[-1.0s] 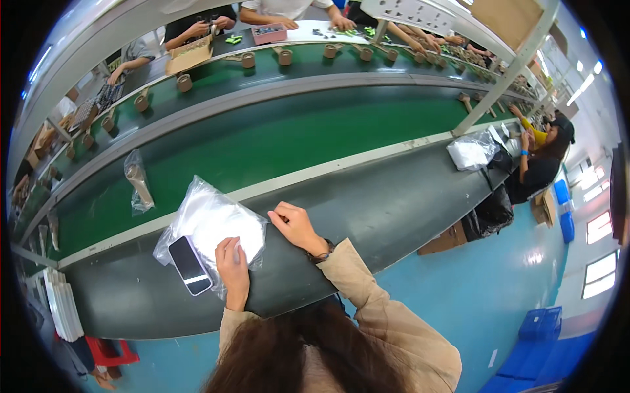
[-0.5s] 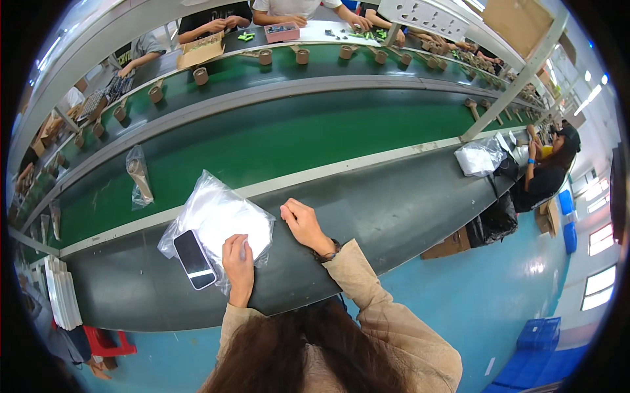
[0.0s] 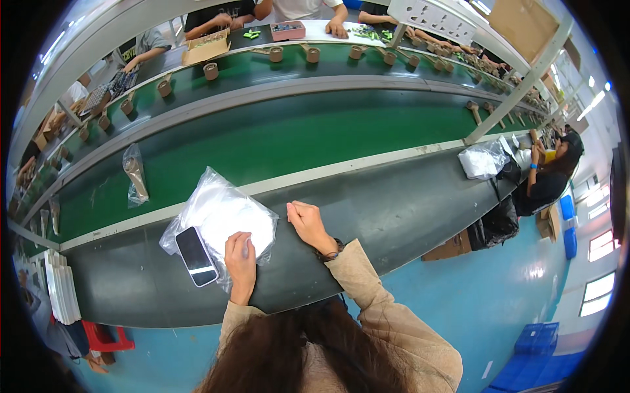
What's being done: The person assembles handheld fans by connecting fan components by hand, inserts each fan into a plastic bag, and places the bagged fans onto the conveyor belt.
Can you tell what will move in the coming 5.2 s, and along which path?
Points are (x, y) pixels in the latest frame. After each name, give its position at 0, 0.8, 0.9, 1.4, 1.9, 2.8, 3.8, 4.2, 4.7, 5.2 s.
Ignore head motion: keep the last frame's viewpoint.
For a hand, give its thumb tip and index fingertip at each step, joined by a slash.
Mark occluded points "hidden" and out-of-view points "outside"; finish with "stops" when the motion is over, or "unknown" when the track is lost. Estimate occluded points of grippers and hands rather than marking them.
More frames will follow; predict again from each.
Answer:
right hand: (289, 204)/(292, 216) (293, 206)/(296, 219) (292, 207)/(294, 218) (283, 225)/(295, 220) (288, 225)/(293, 220) (294, 217)/(298, 217) (291, 211)/(287, 212) (295, 211)/(294, 215) (298, 204)/(294, 205) (217, 331)/(167, 331)

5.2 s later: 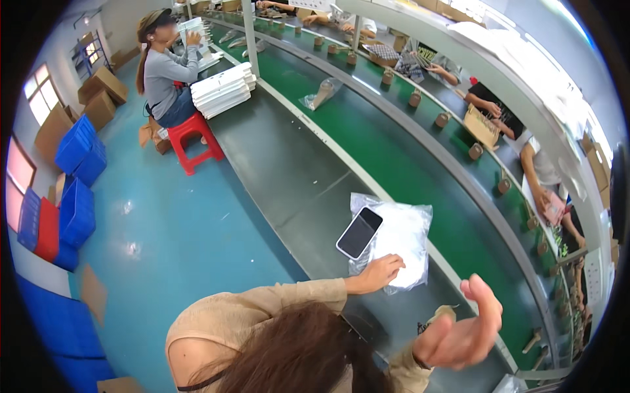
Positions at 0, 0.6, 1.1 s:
left hand: (398, 272)/(403, 267) (380, 268)/(390, 263) (375, 259)/(383, 255)
right hand: (442, 310)/(491, 293) (464, 305)/(477, 298) (523, 334)/(528, 336)

